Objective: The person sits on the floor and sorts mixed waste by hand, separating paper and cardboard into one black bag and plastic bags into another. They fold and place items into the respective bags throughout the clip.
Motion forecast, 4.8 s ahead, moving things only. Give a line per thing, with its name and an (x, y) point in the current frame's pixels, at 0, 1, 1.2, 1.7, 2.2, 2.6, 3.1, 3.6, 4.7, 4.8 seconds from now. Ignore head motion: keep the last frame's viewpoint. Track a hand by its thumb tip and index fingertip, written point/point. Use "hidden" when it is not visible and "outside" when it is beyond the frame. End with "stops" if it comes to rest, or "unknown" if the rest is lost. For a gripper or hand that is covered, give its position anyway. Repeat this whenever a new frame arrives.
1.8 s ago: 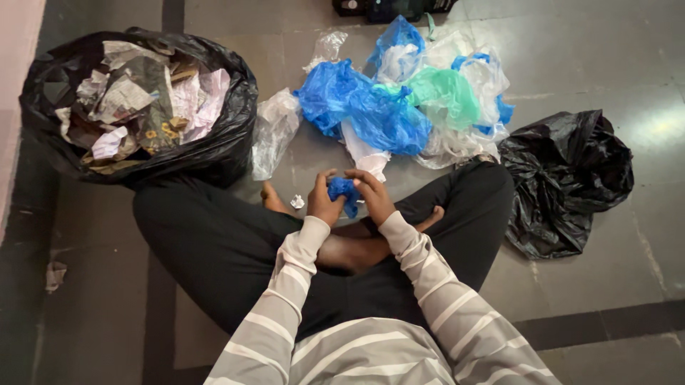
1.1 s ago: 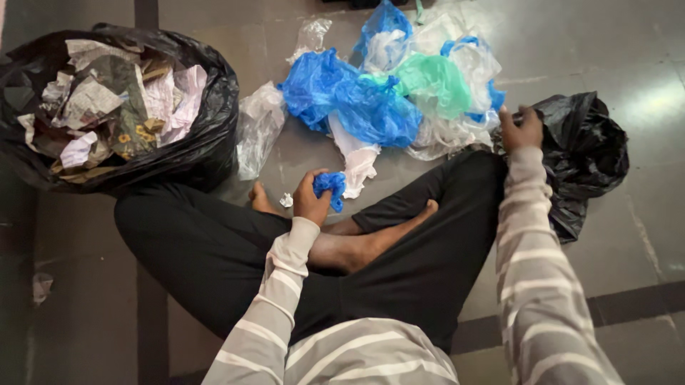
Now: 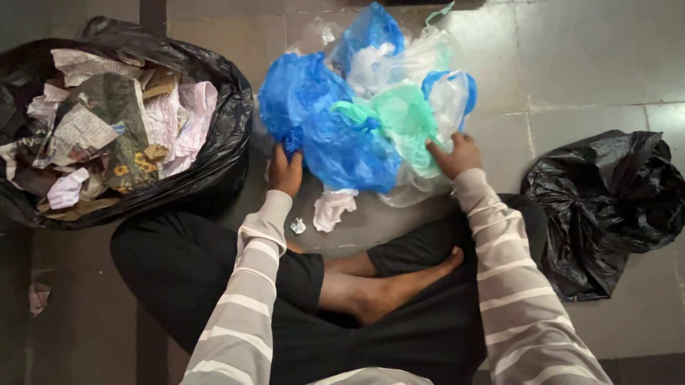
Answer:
small crumpled blue plastic bag: (291, 141) (279, 149) (283, 149) (283, 147) (273, 151) (269, 162) (269, 165) (274, 164) (512, 130) (503, 154)
small black garbage bag: (599, 209) (599, 209) (599, 209) (566, 176) (514, 138) (516, 141) (514, 135) (517, 156) (524, 165) (513, 170)
blue plastic bag: (351, 153) (330, 220) stops
light green plastic bag: (405, 124) (389, 128) stops
translucent white plastic bag: (448, 104) (431, 123) stops
blue plastic loop strip: (467, 93) (455, 123) stops
left hand: (299, 153)/(283, 140) (275, 147)/(273, 145) (275, 147)/(270, 143) (274, 145)/(269, 141) (261, 152)/(260, 144) (255, 162)/(254, 152) (255, 164)/(255, 155) (260, 162)/(260, 151) (493, 123)/(485, 110) (482, 144)/(477, 131)
right hand: (428, 145)/(448, 133) (448, 156)/(457, 141) (520, 133)/(532, 133) (467, 155)/(482, 155) (449, 152)/(461, 139) (492, 152)/(499, 144) (540, 146)/(536, 134) (529, 181)/(530, 176) (517, 212)/(535, 192) (534, 214)/(550, 191)

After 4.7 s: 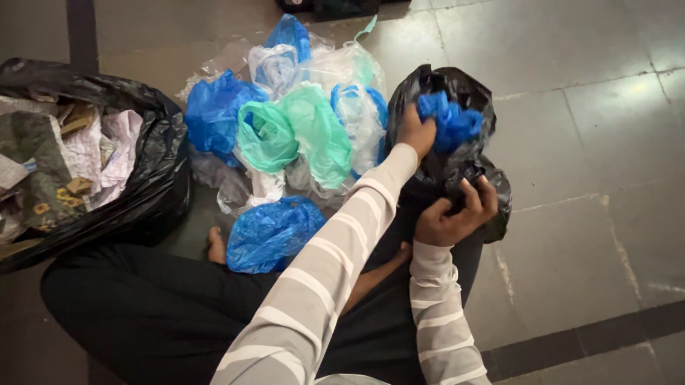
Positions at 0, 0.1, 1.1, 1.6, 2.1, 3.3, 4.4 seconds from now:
small crumpled blue plastic bag: (449, 121) (446, 145) (458, 158) (443, 161) (451, 160) (457, 157) (457, 157)
small black garbage bag: (455, 155) (447, 161) (467, 142) stops
blue plastic bag: (273, 233) (273, 233) (273, 233) (273, 233) (288, 229) (293, 199) (310, 207)
left hand: (433, 115)/(425, 103) (427, 137)/(421, 125) (450, 163)/(425, 152) (372, 201)/(373, 187) (274, 246)/(260, 198) (260, 195)/(266, 185) (300, 215)/(301, 195)
right hand: (456, 203)/(466, 181) (473, 202)/(482, 178) (526, 147)/(546, 123) (453, 153)/(463, 141) (439, 182)/(452, 172) (334, 184)/(341, 181) (310, 210)/(309, 190)

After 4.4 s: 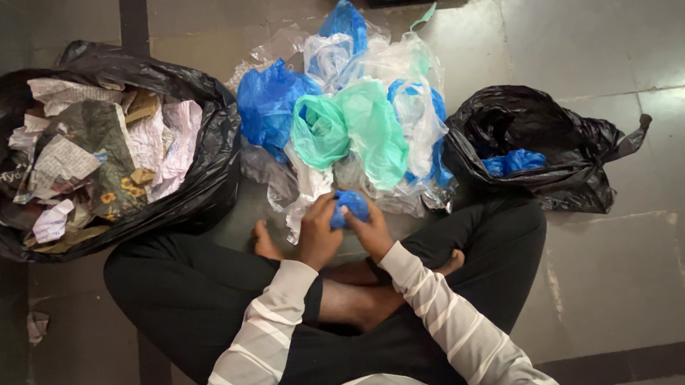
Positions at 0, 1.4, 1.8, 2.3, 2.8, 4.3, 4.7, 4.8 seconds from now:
small black garbage bag: (532, 148) (532, 148) (532, 148) (532, 148) (551, 138) (560, 159) stops
blue plastic bag: (349, 207) (357, 200) (334, 197) (325, 200) (317, 228) (527, 123) (540, 154) (537, 151)
left hand: (339, 215)/(342, 196) (347, 216)/(345, 183) (336, 207)/(327, 184) (326, 204)/(314, 187) (318, 232)/(303, 220) (364, 228)/(349, 207) (353, 226)/(342, 211) (352, 225)/(342, 211)
right hand: (346, 210)/(346, 190) (361, 197)/(362, 186) (341, 204)/(341, 188) (408, 164)/(418, 147) (471, 141)/(480, 145) (513, 146)/(512, 119) (492, 143)/(507, 141) (497, 140)/(514, 136)

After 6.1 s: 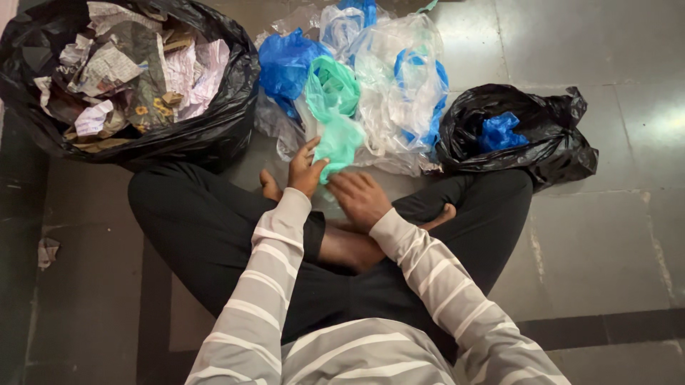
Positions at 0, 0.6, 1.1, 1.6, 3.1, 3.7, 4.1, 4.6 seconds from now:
light green plastic bag: (338, 142) (356, 172) (356, 168) (347, 167) hidden (469, 154) stops
translucent white plastic bag: (418, 94) (418, 94) (418, 94) (418, 94) (418, 94) (418, 94) (339, 129) (347, 165)
left hand: (328, 158)/(322, 136) (344, 171)/(345, 166) (352, 185)/(348, 165) (342, 173)/(339, 158) (328, 159)/(329, 154) (333, 160)/(334, 155) (328, 154)/(333, 147) (344, 172)/(349, 161)
right hand: (340, 198)/(329, 183) (363, 173)/(364, 162) (363, 178)/(356, 162) (355, 179)/(353, 156) (452, 146)/(469, 156) (399, 142)/(415, 121) (348, 192)/(340, 173) (360, 179)/(357, 155)

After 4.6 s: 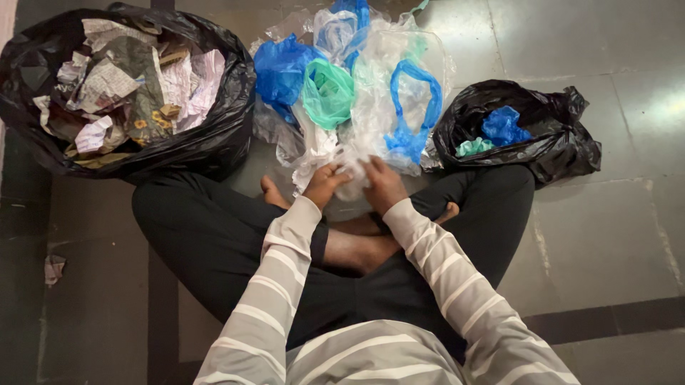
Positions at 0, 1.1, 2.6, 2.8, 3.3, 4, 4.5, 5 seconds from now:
translucent white plastic bag: (351, 169) (358, 168) (341, 175) (349, 170) (333, 167) (345, 175) (353, 167) (483, 115)
left hand: (349, 176)/(353, 165) (352, 171)/(352, 167) (351, 180)/(349, 170) (344, 168)/(345, 162) (334, 167)/(331, 160) (343, 175)/(344, 171) (348, 173)/(346, 160) (338, 162)/(337, 154)
right hand: (365, 182)/(361, 159) (357, 181)/(365, 154) (349, 190)/(349, 162) (357, 182)/(358, 162) (343, 194)/(347, 159) (348, 188)/(349, 158) (361, 177)/(357, 157) (481, 130)/(504, 105)

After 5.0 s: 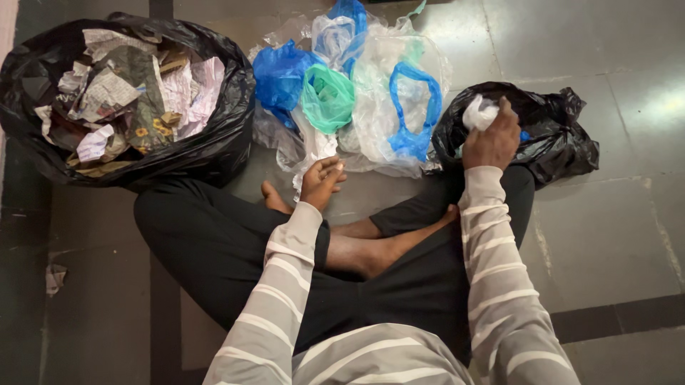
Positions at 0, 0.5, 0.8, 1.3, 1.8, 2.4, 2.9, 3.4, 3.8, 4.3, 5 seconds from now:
translucent white plastic bag: (481, 113) (475, 130) (481, 131) stops
blue plastic loop strip: (413, 114) (413, 114) (413, 114) (412, 113) (432, 102) (356, 143) (363, 157) (348, 172) (351, 205) (356, 194) (349, 204)
left hand: (339, 167)/(337, 159) (339, 168)/(337, 160) (337, 168)/(334, 161) (336, 167)/(334, 160) (336, 167)/(334, 161) (331, 173)/(332, 168) (317, 175)/(327, 167) (348, 186)/(344, 162) (340, 168)/(342, 166) (344, 178)/(348, 177) (352, 186)/(351, 187)
right hand: (480, 129)/(501, 103) (457, 125)/(472, 132) (413, 141)/(422, 132) (409, 151)/(419, 132) (403, 148)/(423, 125) (357, 184)/(357, 179) (391, 159)/(391, 151) (357, 186)/(356, 171) (354, 212)/(348, 208) (361, 189)/(358, 179) (369, 187)/(362, 176)

